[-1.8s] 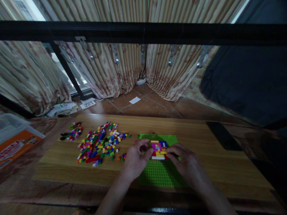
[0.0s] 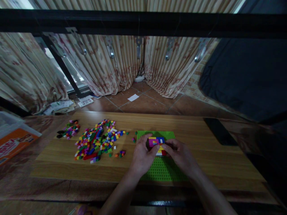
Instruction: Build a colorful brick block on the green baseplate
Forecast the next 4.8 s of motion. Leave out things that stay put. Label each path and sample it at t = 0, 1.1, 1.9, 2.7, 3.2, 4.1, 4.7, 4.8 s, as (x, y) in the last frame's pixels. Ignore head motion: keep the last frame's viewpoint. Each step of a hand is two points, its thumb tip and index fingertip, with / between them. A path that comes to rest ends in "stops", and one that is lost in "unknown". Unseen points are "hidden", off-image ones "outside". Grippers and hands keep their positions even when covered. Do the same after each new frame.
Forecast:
small purple brick: (122, 152) (122, 152) (122, 155) (133, 144) (140, 146) (151, 149) stops
left hand: (157, 145)/(153, 135) (119, 130)/(118, 126) (112, 132)/(114, 127) (135, 144)/(135, 144) (137, 144)/(137, 144) (148, 150)/(153, 151) (149, 151)/(152, 145) (149, 151)/(150, 142)
right hand: (163, 145)/(162, 145) (135, 159)/(130, 160) (126, 154)/(123, 158) (135, 147)/(131, 145) (151, 143)/(149, 139) (158, 147)/(154, 148) (154, 148)/(151, 149) (154, 149)/(151, 149)

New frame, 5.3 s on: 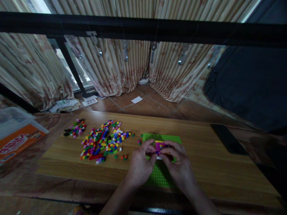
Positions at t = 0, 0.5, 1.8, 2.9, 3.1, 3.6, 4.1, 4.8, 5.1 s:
left hand: (155, 155)/(156, 141) (155, 154)/(156, 141) (157, 151)/(154, 141) (159, 151)/(155, 142) (158, 151)/(155, 142) (152, 143)/(149, 138) (125, 132)/(123, 128) (117, 133)/(117, 129) (118, 134)/(118, 131)
right hand: (161, 154)/(160, 154) (162, 154)/(160, 154) (162, 152)/(159, 154) (162, 149)/(167, 138) (162, 149)/(166, 139) (181, 138)/(177, 136) (153, 159)/(148, 155) (128, 159)/(121, 157) (128, 158)/(124, 160)

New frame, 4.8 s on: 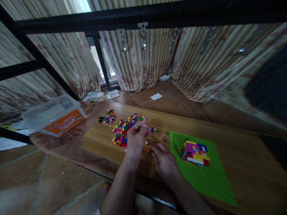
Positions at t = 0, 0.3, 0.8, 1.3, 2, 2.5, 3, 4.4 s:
small green brick: hidden (151, 150) (151, 150) (163, 141) (186, 144) (200, 153) stops
left hand: (150, 125)/(147, 122) (150, 127)/(148, 123) (155, 127)/(151, 124) (162, 133)/(160, 131) (185, 143)/(184, 147) (183, 145)/(183, 138) (192, 151)/(192, 140) (192, 147)/(189, 138)
right hand: (154, 153)/(147, 149) (153, 151)/(150, 153) (152, 152)/(149, 151) (165, 144)/(162, 142) (187, 149)/(182, 144) (202, 156)/(197, 154) (202, 154)/(199, 156) (202, 149)/(202, 141)

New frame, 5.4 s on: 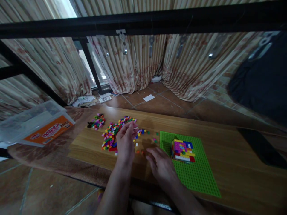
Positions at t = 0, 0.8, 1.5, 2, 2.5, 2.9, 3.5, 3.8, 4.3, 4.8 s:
small orange brick: (142, 152) (185, 145) (181, 149) (181, 149) (181, 150) hidden hidden hidden hidden hidden
left hand: (134, 123)/(134, 122) (152, 133)/(151, 131) (173, 148)/(177, 147) (173, 149)/(178, 148) (169, 148)/(173, 146) (158, 139)/(160, 131) (148, 141)/(152, 139) (141, 140)/(145, 137) (133, 129)/(137, 126) (135, 123)/(137, 125)
right hand: (149, 156)/(145, 152) (186, 145)/(184, 145) (182, 150)/(181, 151) (182, 149)/(185, 148) (181, 149)/(184, 148) (182, 155)/(182, 139) (174, 155)/(172, 139) (171, 154)/(171, 137) (183, 143)/(182, 134) (191, 138)/(189, 132)

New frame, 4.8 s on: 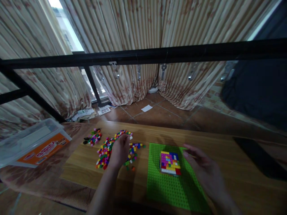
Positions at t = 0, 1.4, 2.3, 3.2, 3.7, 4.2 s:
white brick: (130, 137) (179, 168) (175, 169) (176, 169) (177, 169) hidden
left hand: (130, 138)/(133, 140) (159, 158)/(159, 155) (168, 163)/(162, 152) (171, 165)/(164, 150) (175, 164)/(164, 151) (153, 149)/(148, 143)
right hand: (185, 153)/(183, 146) (184, 170)/(181, 171) (180, 170)/(180, 170) (180, 169)/(183, 173) (188, 158)/(189, 164) (161, 176)/(160, 176)

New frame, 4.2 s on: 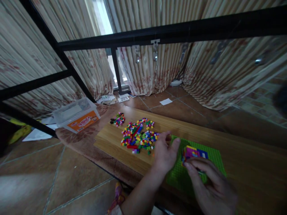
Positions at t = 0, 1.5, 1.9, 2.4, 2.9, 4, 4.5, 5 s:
long red brick: (132, 147) (132, 147) (132, 147) (132, 147) (135, 147) (209, 168) (199, 165) (199, 164)
left hand: (179, 139)/(173, 133) (141, 124)/(141, 122) (127, 122)/(127, 119) (111, 123)/(109, 122) (118, 122)/(117, 120) (189, 154)/(191, 156) (192, 163)/(198, 164) (193, 163)/(196, 166)

